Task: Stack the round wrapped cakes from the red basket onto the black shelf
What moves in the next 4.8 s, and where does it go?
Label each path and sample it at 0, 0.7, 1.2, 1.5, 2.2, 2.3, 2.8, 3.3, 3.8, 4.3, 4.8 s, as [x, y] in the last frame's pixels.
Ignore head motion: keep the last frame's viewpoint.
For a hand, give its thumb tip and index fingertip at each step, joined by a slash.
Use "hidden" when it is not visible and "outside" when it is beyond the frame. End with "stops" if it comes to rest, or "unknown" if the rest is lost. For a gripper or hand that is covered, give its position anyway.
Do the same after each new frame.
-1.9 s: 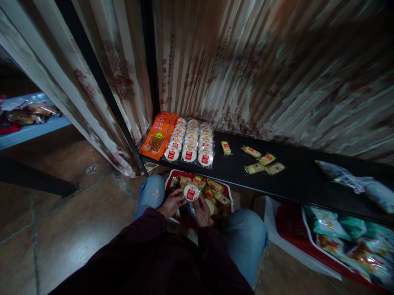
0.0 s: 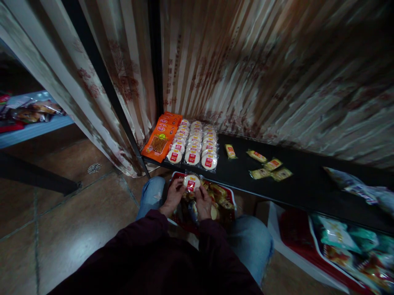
round wrapped cake with red label: [191, 184] [192, 165] [192, 163] stops
left hand: [186, 187]/[184, 182] [188, 171]/[186, 164] [190, 169]/[187, 161] [190, 170]/[189, 160] [192, 170]/[194, 162] [192, 169]/[194, 162] [193, 168]/[195, 161] [193, 167]/[195, 160] [193, 170]/[195, 162] [190, 182]/[196, 176] [191, 202]/[197, 200]
right hand: [197, 188]/[196, 182] [196, 170]/[201, 164] [196, 168]/[200, 162] [196, 168]/[200, 161] [207, 165]/[209, 157] [207, 164]/[209, 156] [205, 164]/[208, 156] [205, 163]/[209, 154] [206, 164]/[210, 156] [218, 185]/[220, 177] [218, 208]/[217, 203]

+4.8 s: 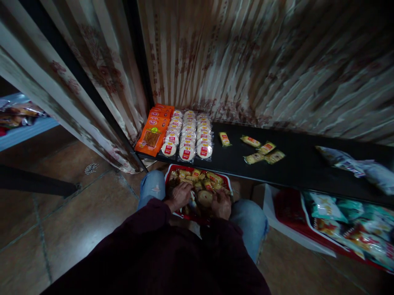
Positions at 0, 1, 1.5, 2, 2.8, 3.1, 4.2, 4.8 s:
round wrapped cake with red label: [206, 198] [193, 192] [197, 192] [196, 190] [190, 196] [188, 191] [189, 192] [183, 190]
left hand: [188, 192]/[194, 189] [185, 192]/[186, 189] [187, 199]/[192, 193] [188, 197]/[190, 191] [188, 193]/[188, 193] [187, 193]/[186, 192] [186, 193]/[185, 193] [178, 188]/[182, 188]
right hand: [215, 195]/[214, 190] [196, 197]/[195, 190] [195, 195]/[197, 186] [200, 192]/[197, 192] [196, 194]/[195, 190] [195, 196]/[194, 190] [194, 195]/[192, 190] [194, 197]/[191, 190]

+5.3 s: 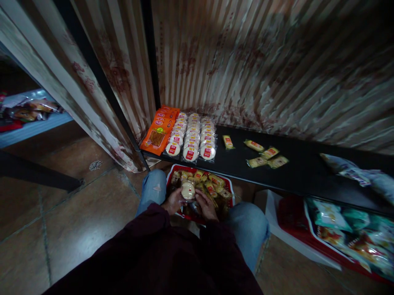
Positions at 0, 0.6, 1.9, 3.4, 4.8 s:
round wrapped cake with red label: [188, 191] [192, 191] [194, 190] [201, 186] [213, 161]
left hand: [183, 186]/[190, 189] [190, 195]/[189, 190] [191, 193]/[188, 191] [197, 188]/[195, 185] [202, 173]/[206, 162]

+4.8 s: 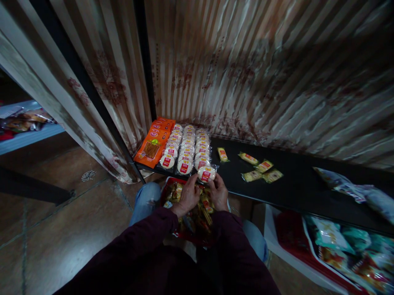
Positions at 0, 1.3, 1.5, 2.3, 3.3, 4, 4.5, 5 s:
round wrapped cake with red label: [206, 175] [203, 167] [203, 167] [202, 166] [199, 164] stops
left hand: [196, 188]/[200, 175] [197, 188]/[202, 180] [197, 188]/[202, 182] [191, 184]/[196, 172] [192, 174]/[193, 162] [195, 166]/[195, 154] [192, 167]/[190, 156] [191, 166]/[189, 154]
right hand: [210, 178]/[212, 172] [204, 173]/[208, 164] [202, 173]/[203, 164] [201, 172]/[204, 162] [197, 170]/[199, 160] [205, 159]/[209, 151] [191, 150]/[190, 144] [188, 149]/[187, 145]

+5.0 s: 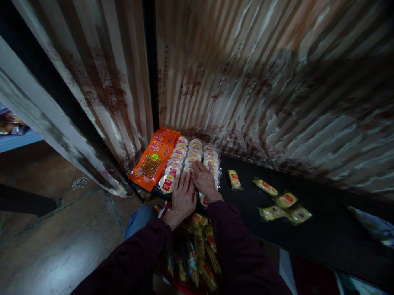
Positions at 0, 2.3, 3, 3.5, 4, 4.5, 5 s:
left hand: [196, 193]/[194, 178] [211, 206]/[215, 190] [214, 208]/[217, 191] [207, 207]/[209, 190] [167, 182]/[168, 167] [150, 160]/[145, 153] [149, 159]/[143, 152]
right hand: [194, 170]/[191, 164] [220, 163]/[221, 159] [222, 163]/[222, 159] [207, 172]/[205, 165] [174, 171]/[172, 163] [164, 156]/[164, 150] [170, 161]/[169, 154]

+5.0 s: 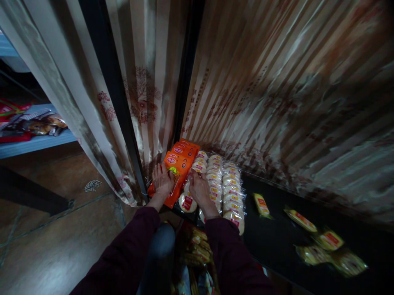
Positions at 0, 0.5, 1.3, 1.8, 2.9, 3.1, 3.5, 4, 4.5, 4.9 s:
right hand: [192, 178]/[190, 169] [183, 188]/[180, 180] [190, 178]/[191, 167] [189, 178]/[188, 175] [183, 190]/[185, 178] [183, 190]/[185, 179] [184, 189]/[187, 175] [184, 186]/[186, 178] [184, 186]/[185, 178] [185, 182]/[187, 171]

